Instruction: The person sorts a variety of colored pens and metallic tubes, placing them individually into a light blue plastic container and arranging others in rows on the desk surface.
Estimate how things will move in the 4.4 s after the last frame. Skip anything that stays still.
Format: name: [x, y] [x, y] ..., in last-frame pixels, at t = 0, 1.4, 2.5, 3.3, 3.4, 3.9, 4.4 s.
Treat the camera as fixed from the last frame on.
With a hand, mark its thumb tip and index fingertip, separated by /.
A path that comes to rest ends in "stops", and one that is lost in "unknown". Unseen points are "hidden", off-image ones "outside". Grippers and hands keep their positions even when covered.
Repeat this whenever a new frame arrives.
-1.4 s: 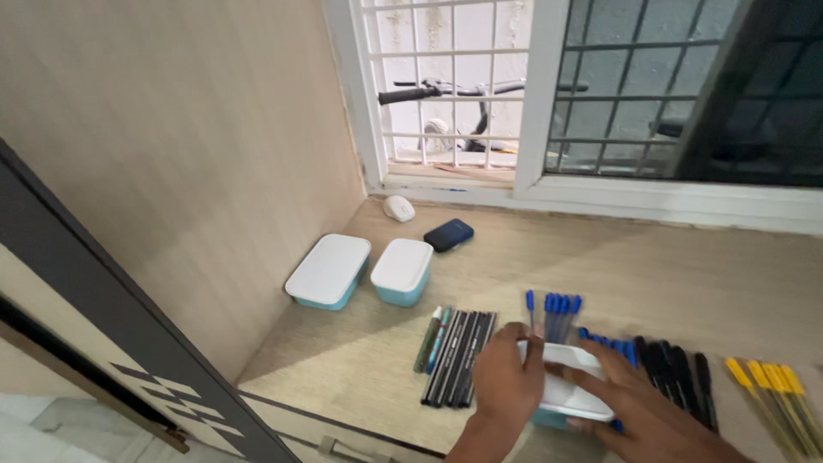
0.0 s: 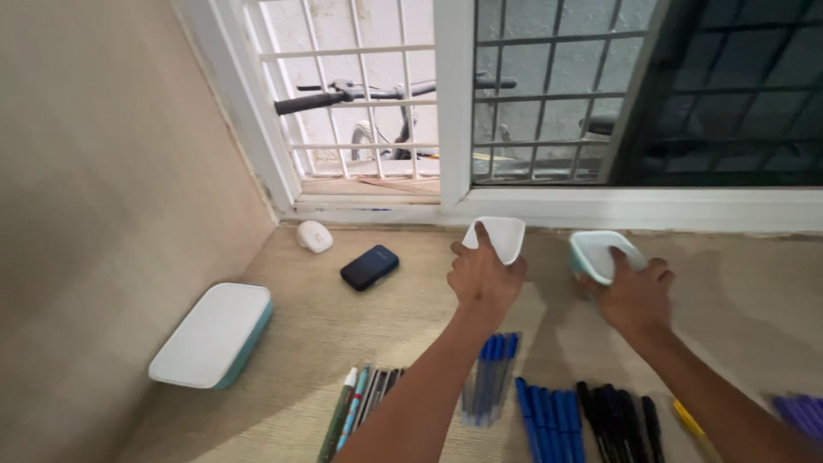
small teal box with white lid: [604, 257] [574, 256] stops
small teal box with white lid: [495, 242] [518, 255] stops
large light blue plastic container: [217, 342] [217, 342] [219, 341] [203, 324] [207, 325] [209, 324] [321, 284]
large white plastic lid: [211, 333] [211, 333] [211, 333] [244, 327] [260, 319] [301, 324] [316, 338]
left hand: [519, 261]/[474, 223] [501, 283]/[473, 219] [250, 370]/[128, 355] [222, 378]/[158, 340] [217, 378]/[176, 352] [204, 365]/[187, 367] [277, 362]/[254, 357]
right hand: [579, 279]/[617, 250] [591, 301]/[618, 209] [309, 370]/[304, 352] [277, 322]/[310, 287] [294, 314]/[324, 282] [333, 315]/[360, 288] [408, 256]/[398, 271]

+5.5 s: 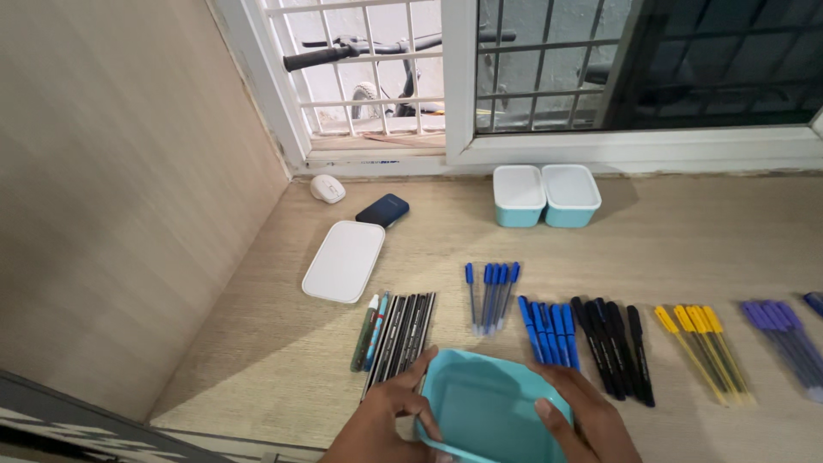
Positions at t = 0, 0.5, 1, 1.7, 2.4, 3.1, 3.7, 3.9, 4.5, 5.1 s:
large light blue plastic container: [494, 409] [507, 391] [507, 373] [501, 362] stops
clear pen with blue cap: [472, 296] [472, 296] [472, 296] [472, 296] [472, 296] [478, 291] [540, 231] [545, 281] [494, 351] [492, 348]
left hand: [443, 460]/[429, 440] [467, 440]/[454, 423] [463, 425]/[468, 369] [474, 253]/[467, 243] [459, 232]/[454, 221] [447, 214]/[436, 205] [486, 327]/[504, 308] [481, 338]/[501, 326] [468, 340]/[487, 331] [450, 333]/[474, 325]
right hand: [542, 399]/[539, 367] [555, 373]/[546, 344] [555, 362]/[551, 324] [502, 271]/[492, 253] [471, 267]/[463, 248] [463, 253]/[470, 242] [581, 230]/[586, 219] [605, 287]/[599, 280] [537, 359]/[536, 346] [540, 365]/[544, 367]

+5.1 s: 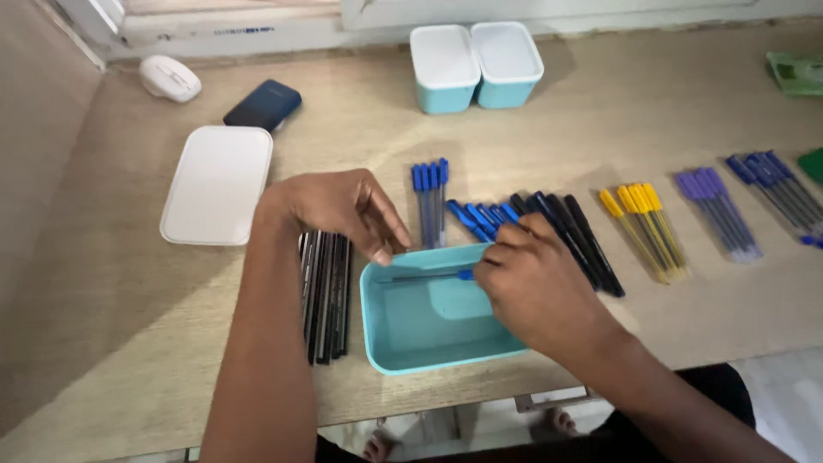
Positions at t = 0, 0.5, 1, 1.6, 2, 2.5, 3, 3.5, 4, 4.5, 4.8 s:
large light blue plastic container: [445, 309] [445, 309] [445, 309] [445, 309] [463, 311] [447, 316] [454, 303] stops
clear pen with blue cap: [435, 275] [440, 275] [452, 274] stops
clear pen with blue cap: [420, 203] [420, 203] hidden hidden hidden [411, 222] [401, 211] [423, 197] [438, 154] [472, 154] [470, 208]
left hand: [377, 263]/[406, 246] [366, 264]/[397, 247] [382, 258]/[407, 240] [391, 280]/[413, 266] [374, 279]/[402, 260] [384, 261]/[390, 245] [383, 255]/[376, 242] [385, 259]/[374, 239] [388, 259]/[378, 234] [387, 262]/[395, 231] [387, 262]/[398, 233]
right hand: [494, 286]/[497, 287] [483, 269]/[489, 263] [407, 185]/[421, 161] [419, 174]/[419, 172] [423, 173]/[424, 173] [409, 169]/[410, 167] [405, 172]/[406, 168] [421, 166]/[419, 158] [450, 129]/[445, 94] [464, 133]/[445, 91] [461, 195]/[442, 150]

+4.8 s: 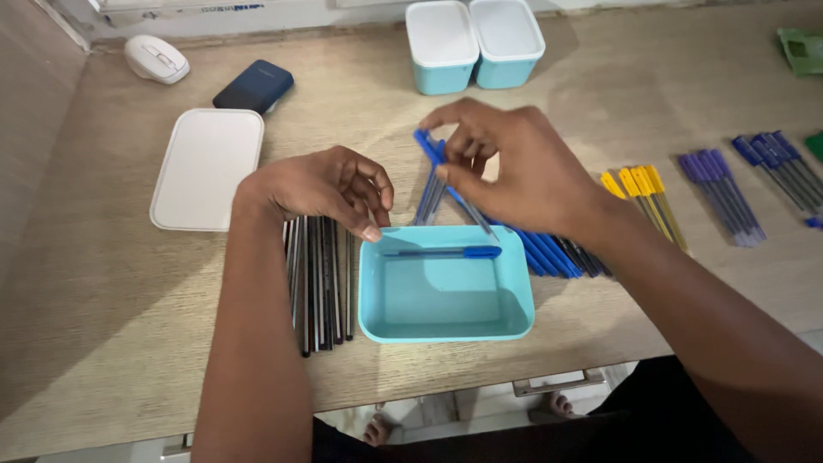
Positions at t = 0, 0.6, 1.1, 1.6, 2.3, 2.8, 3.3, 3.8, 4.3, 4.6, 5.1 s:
clear pen with blue cap: [455, 185] [433, 279] [433, 265] [430, 262] stops
clear pen with blue cap: [426, 190] [426, 190] [426, 190] [426, 190] [426, 190] [415, 190] [426, 140] [429, 261] [418, 263] [421, 263] [433, 263]
left hand: [371, 243]/[383, 214] [368, 242]/[375, 218] [369, 243]/[375, 218] [367, 241]/[371, 219] [362, 240]/[372, 213] [375, 213]/[384, 193] [364, 239]/[377, 216] [369, 224]/[377, 206] [369, 292]/[374, 273] [370, 286]/[383, 285] [389, 198]/[383, 187]
right hand: [446, 172]/[425, 125] [429, 288]/[403, 268] [435, 275]/[411, 262] [431, 271]/[422, 268] [462, 164]/[452, 156] [432, 183]/[420, 184] [444, 167]/[414, 144] [452, 276]/[434, 263] [461, 281]/[433, 274] [458, 282]/[437, 274] [464, 221]/[452, 206]

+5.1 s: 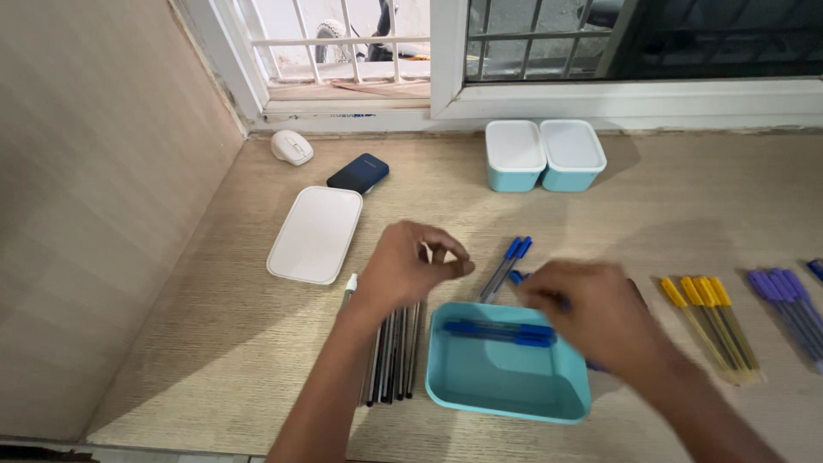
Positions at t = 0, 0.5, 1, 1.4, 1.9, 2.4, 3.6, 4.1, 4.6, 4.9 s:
clear pen with blue cap: [500, 269] [500, 269] [502, 260] [506, 245] [559, 200] [564, 305] [484, 339] [488, 349] stops
left hand: [470, 274]/[465, 264] [500, 277]/[502, 238] [488, 294]/[502, 248] [488, 288]/[498, 249] [475, 298]/[498, 239] [470, 311]/[488, 287] [475, 302]/[489, 292] [486, 276]/[496, 263] [479, 310]/[503, 274] [482, 266]/[478, 246]
right hand: [531, 301]/[522, 287] [529, 237]/[527, 224] [519, 235]/[516, 224] [520, 228]/[516, 214] [621, 212]/[622, 203] [603, 294]/[602, 262] [472, 352]/[460, 345] [538, 258]/[530, 248] [526, 268]/[516, 264] [518, 271]/[499, 266]

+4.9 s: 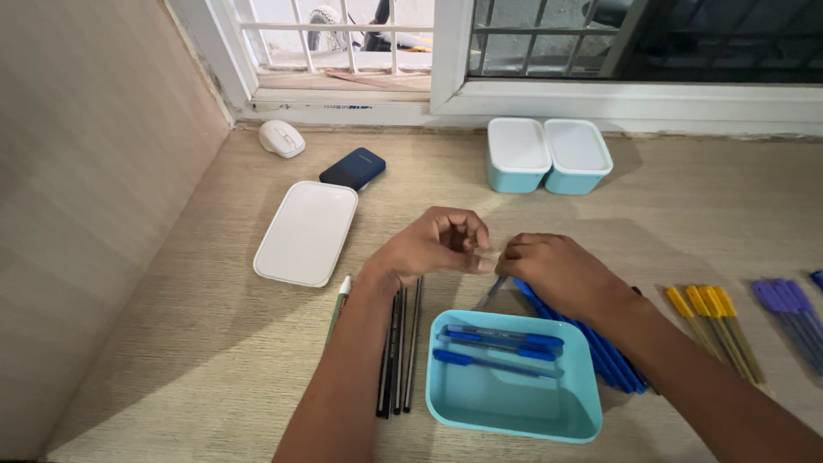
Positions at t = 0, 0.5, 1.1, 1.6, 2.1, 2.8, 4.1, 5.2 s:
clear pen with blue cap: [494, 364] [494, 364] [494, 364] [494, 364] [481, 348] [484, 349] [502, 358] [502, 358]
clear pen with blue cap: [498, 284] [495, 261] [541, 315] [504, 375] [495, 357] [496, 357] [504, 366] [504, 366]
left hand: [485, 273]/[481, 252] [474, 307]/[478, 283] [469, 322]/[485, 300] [472, 322]/[488, 302] [469, 319]/[503, 298] [471, 318]/[502, 297] [636, 261]/[647, 244] [806, 301]/[807, 282]
right hand: [522, 278]/[501, 272] [515, 265]/[496, 253] [544, 337]/[543, 323] [506, 389]/[493, 379] [518, 372]/[487, 362] [523, 374]/[494, 357] [762, 345]/[763, 332] outside

